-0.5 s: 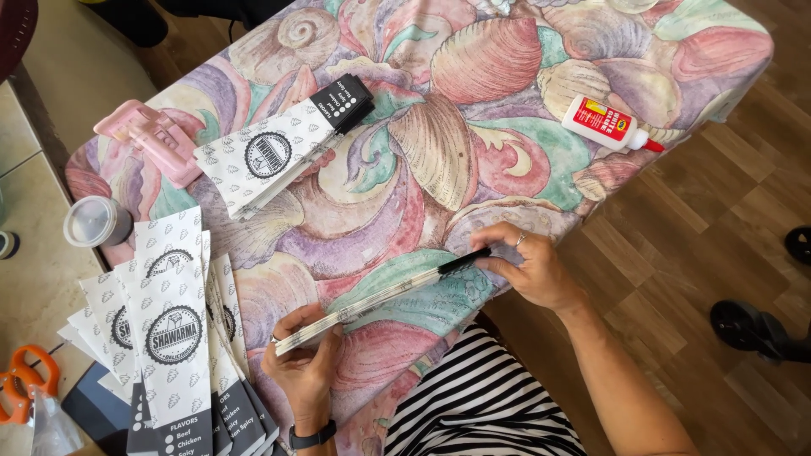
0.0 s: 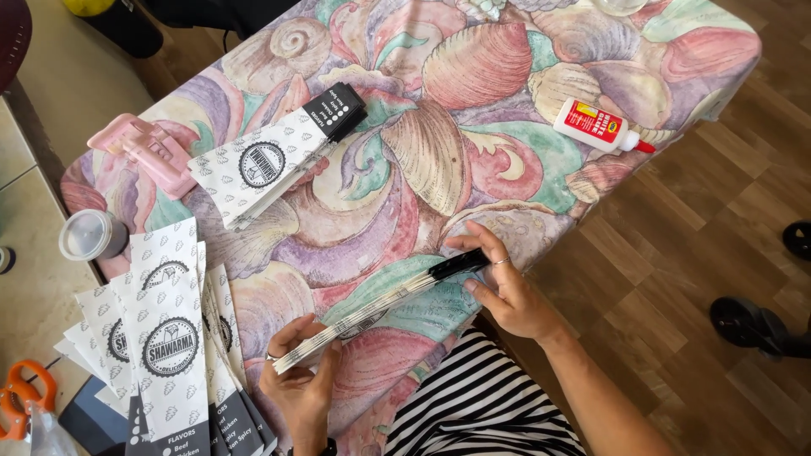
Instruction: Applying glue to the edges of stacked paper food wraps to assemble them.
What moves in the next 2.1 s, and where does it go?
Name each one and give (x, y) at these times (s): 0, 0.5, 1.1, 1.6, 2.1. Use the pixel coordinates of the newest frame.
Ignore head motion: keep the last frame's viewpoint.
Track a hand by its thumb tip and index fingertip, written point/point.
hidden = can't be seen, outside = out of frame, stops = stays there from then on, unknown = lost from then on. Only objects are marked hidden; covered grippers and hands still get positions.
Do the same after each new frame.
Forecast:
stack of black-and-white paper shawarma wraps: (380, 308) (397, 370) outside hidden hidden
left hand: (337, 339)/(309, 319) (340, 400)/(307, 358) unknown
right hand: (467, 282)/(468, 223) (512, 312)/(511, 302) (570, 429)/(568, 438) outside outside

